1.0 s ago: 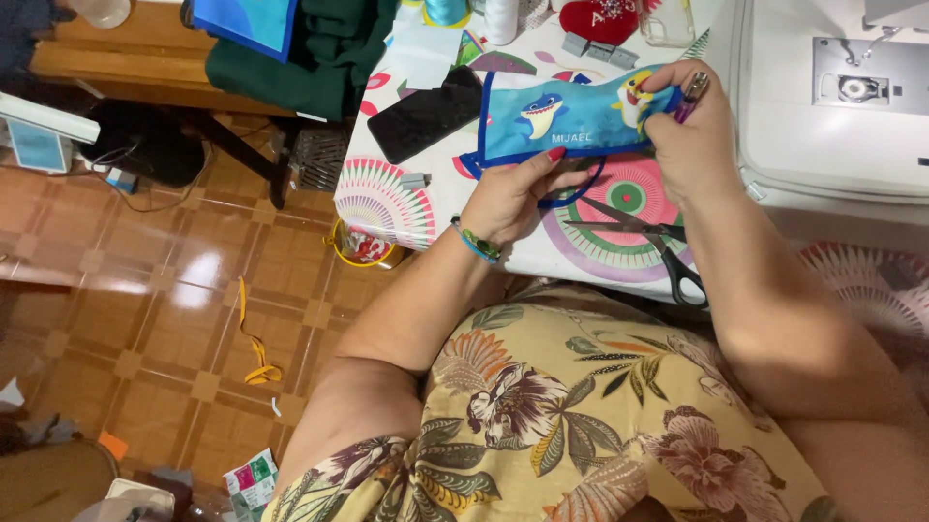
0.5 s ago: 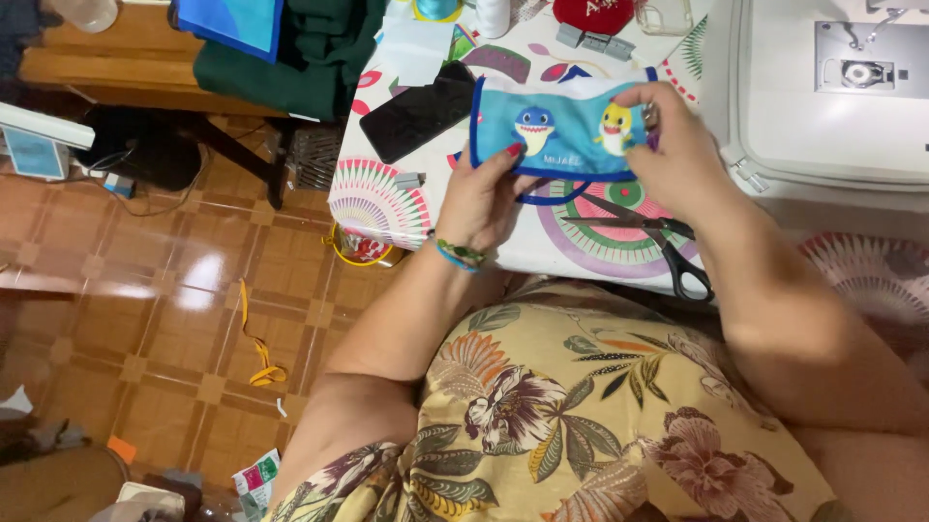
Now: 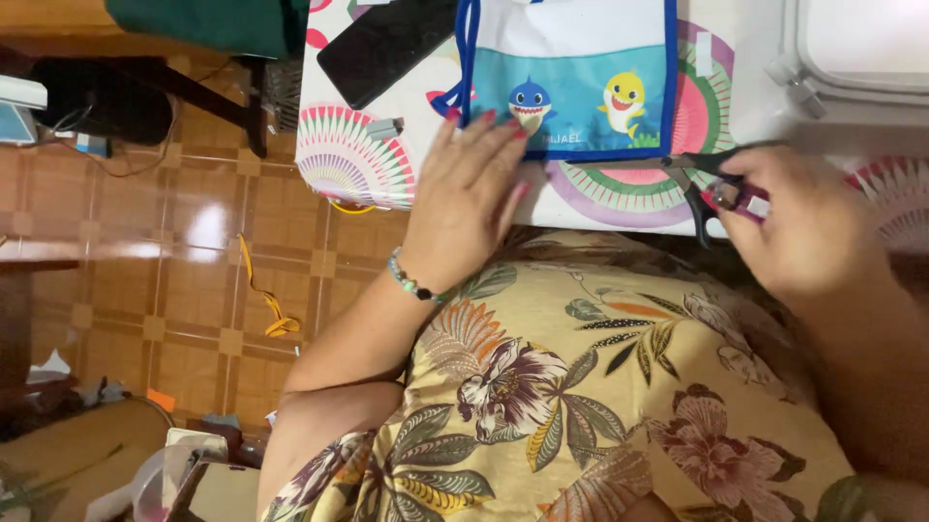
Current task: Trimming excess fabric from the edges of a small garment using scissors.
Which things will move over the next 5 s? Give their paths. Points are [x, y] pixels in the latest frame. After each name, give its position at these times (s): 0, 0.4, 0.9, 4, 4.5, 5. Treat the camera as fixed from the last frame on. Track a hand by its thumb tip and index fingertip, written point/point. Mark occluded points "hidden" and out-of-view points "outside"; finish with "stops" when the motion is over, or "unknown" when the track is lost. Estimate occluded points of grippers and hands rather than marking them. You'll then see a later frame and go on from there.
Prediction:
blue and white shark-print bib: [572, 75] [581, 79] [573, 81] [586, 16] outside outside
black-handled scissors: [682, 174] [682, 174] [694, 183] [771, 183] stops
purple lighter: [740, 199] [877, 204] [884, 199] [889, 190] [871, 219] [570, 86]
left hand: [528, 182]/[526, 135] [543, 184]/[538, 112] [465, 144]/[461, 115] [535, 94]/[584, 50] [503, 95]/[559, 24] [491, 83]/[536, 23]
right hand: [729, 214]/[734, 167] [840, 216]/[853, 179] [715, 250]/[738, 193] [887, 211]/[889, 182] [826, 233]/[800, 216] [547, 34]/[539, 80]

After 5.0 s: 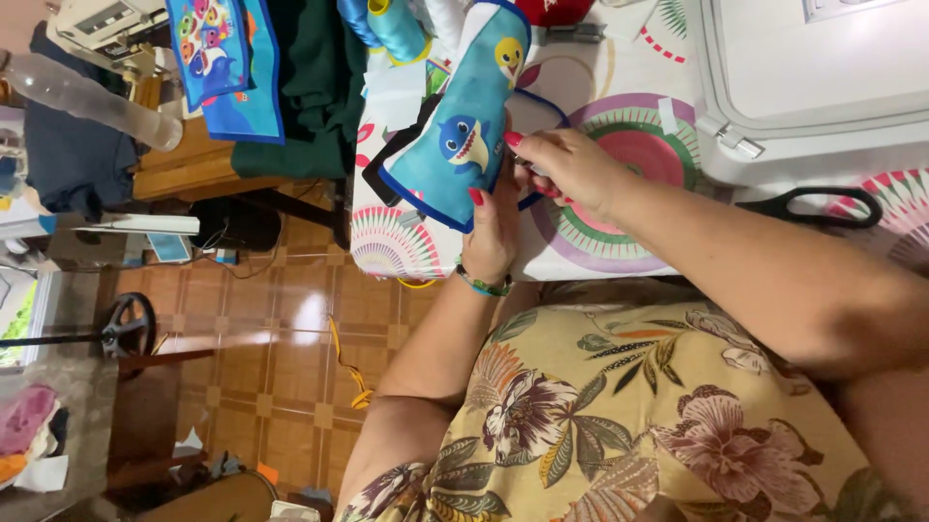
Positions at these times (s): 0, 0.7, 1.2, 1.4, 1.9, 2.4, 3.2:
blue and white shark-print bib: [467, 122] [478, 124] [486, 128] [487, 127] [474, 117] [487, 131] [479, 155]
purple lighter: [531, 171] [538, 169] [537, 169] [537, 163] [558, 139] hidden hidden
left hand: [470, 179]/[504, 129] [493, 185]/[512, 137] [509, 197]/[505, 149] [513, 199]/[509, 152] [469, 180]/[512, 128] [487, 167]/[490, 140] [332, 245]/[375, 170]
right hand: [512, 136]/[517, 167] [529, 128]/[525, 163] [531, 142]/[530, 172] [530, 141]/[527, 174] [566, 147]/[560, 134] [574, 86]/[568, 80] [568, 77]/outside

